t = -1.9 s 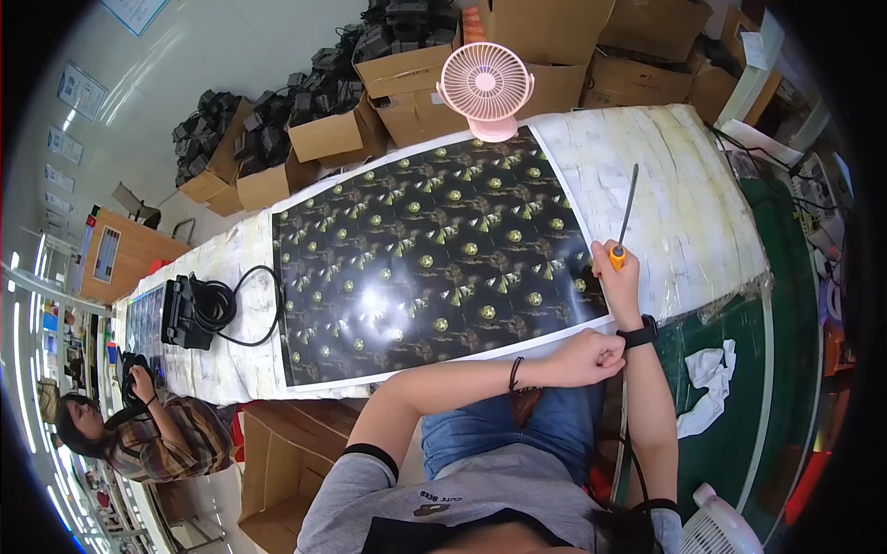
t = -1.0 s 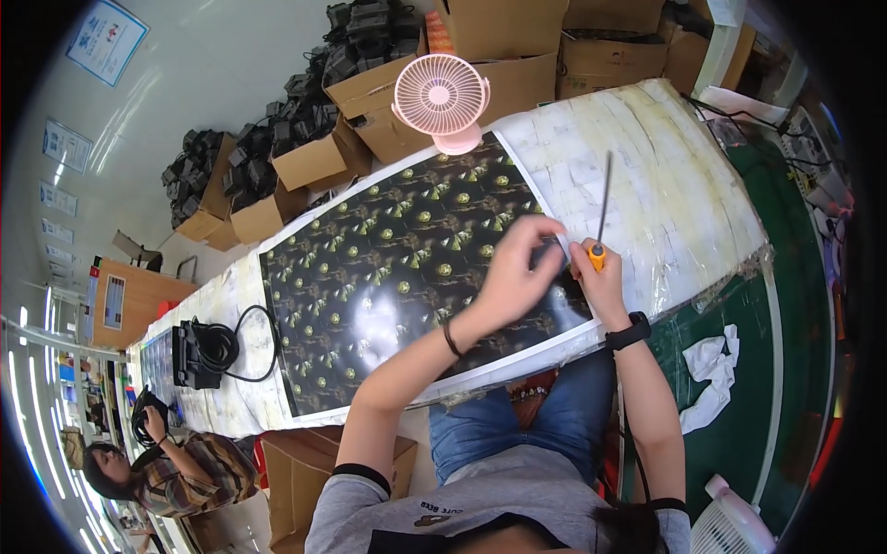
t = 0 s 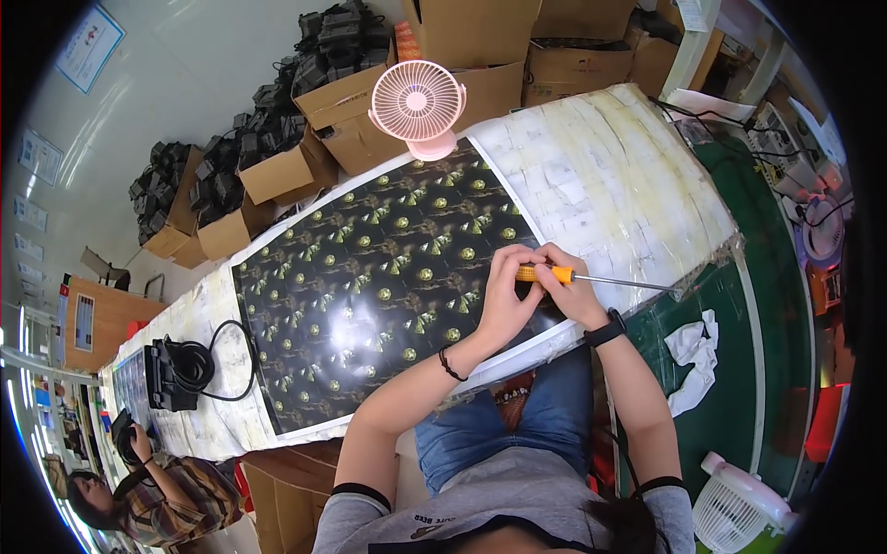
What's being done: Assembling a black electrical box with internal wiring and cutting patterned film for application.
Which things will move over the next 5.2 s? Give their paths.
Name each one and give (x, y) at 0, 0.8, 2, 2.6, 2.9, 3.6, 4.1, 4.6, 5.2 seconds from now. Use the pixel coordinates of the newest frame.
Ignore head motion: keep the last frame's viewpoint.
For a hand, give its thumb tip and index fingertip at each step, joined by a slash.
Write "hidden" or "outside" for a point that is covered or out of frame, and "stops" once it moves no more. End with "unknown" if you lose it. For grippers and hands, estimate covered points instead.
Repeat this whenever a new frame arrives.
screwdriver with orange handle: (571, 276) (565, 277) (531, 233) (507, 247) (540, 257) (561, 236) (500, 230) (504, 236) (505, 224)
left hand: (541, 282)/(536, 260) (540, 281)/(536, 261) (524, 263)/(517, 244) (529, 262)/(523, 256) (544, 276)/(537, 248) (558, 263)/(540, 229) (517, 236)/(518, 240) (519, 239)/(525, 256) (520, 229)/(527, 244)
right hand: (538, 265)/(538, 262) (532, 269)/(537, 260) (526, 275)/(527, 244) (532, 278)/(525, 249) (533, 294)/(536, 267) (542, 271)/(543, 245) (529, 291)/(531, 240) (523, 305)/(526, 249) (534, 283)/(528, 234)

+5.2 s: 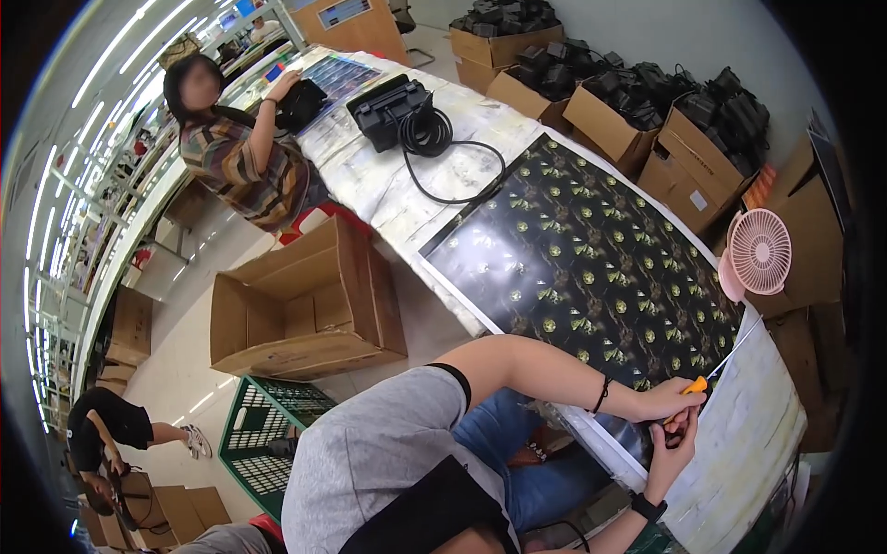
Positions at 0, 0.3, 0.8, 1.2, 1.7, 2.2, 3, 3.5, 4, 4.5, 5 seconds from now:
screwdriver with orange handle: (703, 381) (706, 389) (704, 419) (696, 442) (699, 437) (698, 438) (698, 432) (695, 432) (696, 429) (681, 429) (677, 411)
left hand: (703, 396)/(692, 407) (703, 405)/(693, 408) (687, 439)/(691, 419) (680, 453)/(692, 438) (684, 448)/(695, 435) (684, 450)/(693, 436) (685, 444)/(691, 430) (684, 443)/(693, 430) (682, 440)/(694, 426) (676, 438)/(694, 424) (673, 434)/(691, 424)
right hand: (658, 427)/(695, 403) (659, 428)/(695, 406) (657, 432)/(691, 413) (667, 428)/(693, 410) (673, 427)/(689, 413) (672, 428)/(686, 414) (675, 429)/(686, 416) (676, 426)/(688, 412) (673, 430)/(686, 417) (650, 427)/(672, 418) (650, 424)/(667, 415)

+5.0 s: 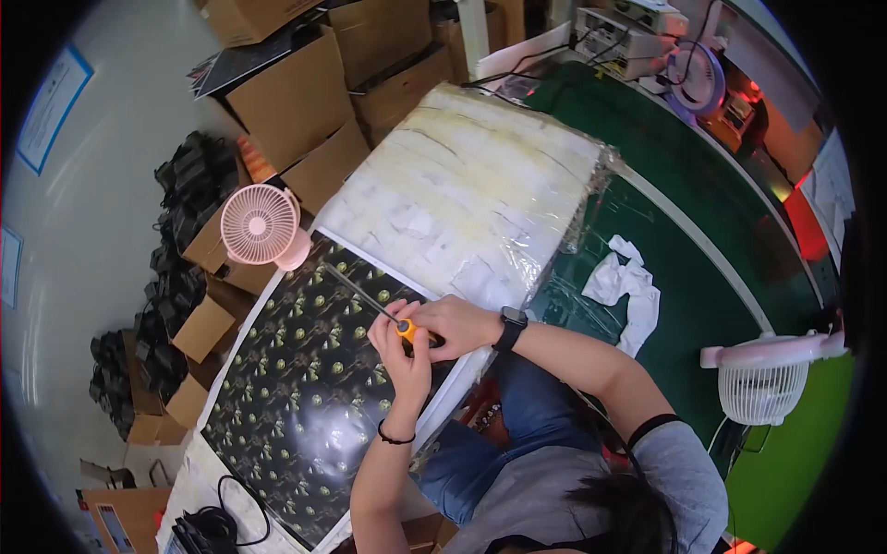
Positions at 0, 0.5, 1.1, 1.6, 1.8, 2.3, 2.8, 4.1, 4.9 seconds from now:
screwdriver with orange handle: (402, 325) (400, 338) (405, 329) (404, 323) (406, 321) (412, 323) (423, 313) (432, 287) (434, 299)
left hand: (424, 326)/(413, 304) (419, 329)/(410, 306) (426, 323)/(421, 305) (423, 319)/(424, 307) (425, 319)/(425, 308) (430, 320)/(427, 308) (436, 316)/(429, 306) (445, 302)/(438, 293) (453, 311)/(437, 303)
right hand: (420, 351)/(411, 330) (415, 356)/(411, 335) (416, 346)/(400, 328) (417, 339)/(401, 324) (419, 340)/(405, 324) (421, 339)/(404, 322) (428, 328)/(412, 314) (436, 309)/(429, 299) (436, 318)/(430, 305)

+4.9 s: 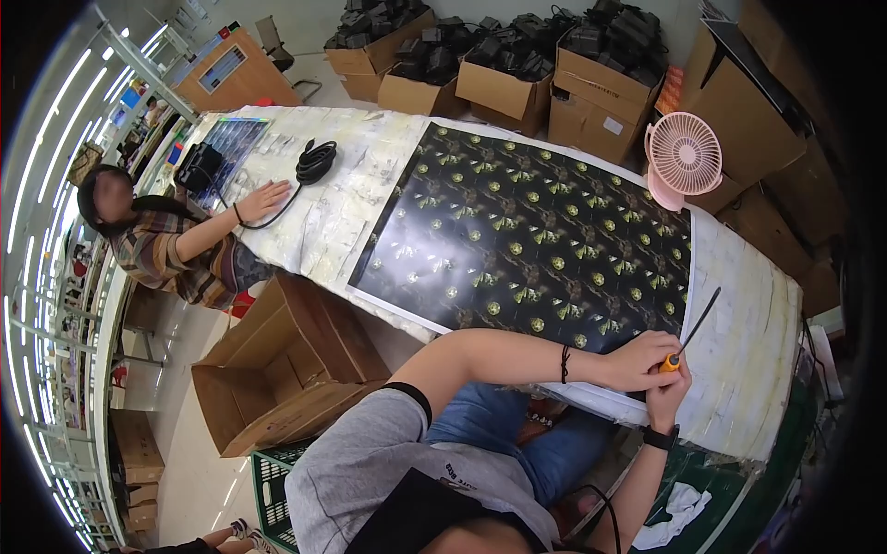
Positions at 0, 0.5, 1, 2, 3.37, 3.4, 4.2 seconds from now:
screwdriver with orange handle: (674, 359) (676, 355) (678, 351) (679, 349) (666, 339) stops
left hand: (674, 383)/(672, 363) (675, 378)/(672, 358) (677, 374)/(673, 358) (677, 371)/(674, 357) (668, 360)/(671, 347) stops

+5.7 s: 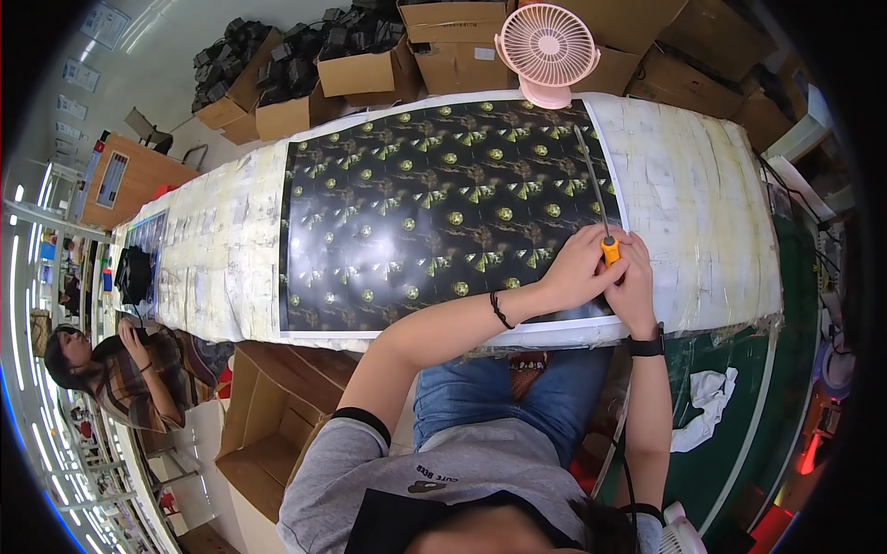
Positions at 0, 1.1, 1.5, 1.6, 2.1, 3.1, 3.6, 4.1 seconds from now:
screwdriver with orange handle: (610, 241) (620, 233) (616, 235) (617, 237) (590, 241) (578, 254) (573, 245) (571, 251)
left hand: (621, 265)/(624, 241) (630, 261)/(620, 240) (627, 262)/(617, 243) (629, 264)/(619, 244) (605, 260)/(615, 240) (602, 264)/(607, 246) (601, 261)/(605, 245) (597, 252)/(604, 238)
right hand: (601, 262)/(607, 246) (613, 255)/(616, 233) (611, 256)/(613, 235) (611, 258)/(614, 237) (590, 271)/(597, 249) (573, 277)/(578, 253) (571, 275)/(573, 252) (588, 270)/(594, 249)

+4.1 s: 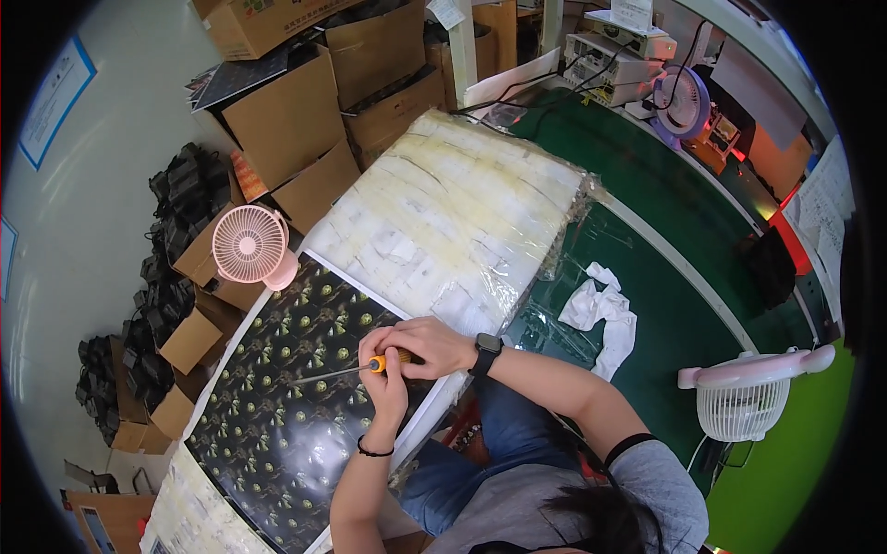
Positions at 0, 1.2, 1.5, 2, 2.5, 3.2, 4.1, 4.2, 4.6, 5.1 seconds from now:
screwdriver with orange handle: (374, 364) (353, 340) (328, 387) (333, 393) (339, 388) (365, 354) (377, 342) (380, 348) (368, 343) (379, 337)
left hand: (391, 345)/(388, 331) (364, 337)/(369, 330) (342, 386)/(347, 376) (347, 393)/(353, 395) (353, 391)/(356, 405) (380, 357)/(389, 354) (388, 342)/(387, 336) (392, 346)/(390, 337) (380, 339)/(380, 325) (377, 340)/(388, 320)
right hand: (397, 363)/(387, 346) (396, 356)/(377, 336) (395, 367)/(370, 339) (397, 372)/(373, 343) (397, 367)/(372, 339) (397, 357)/(374, 335) (407, 360)/(388, 340) (405, 366)/(393, 347) (395, 366)/(379, 331) (404, 330)/(409, 303)

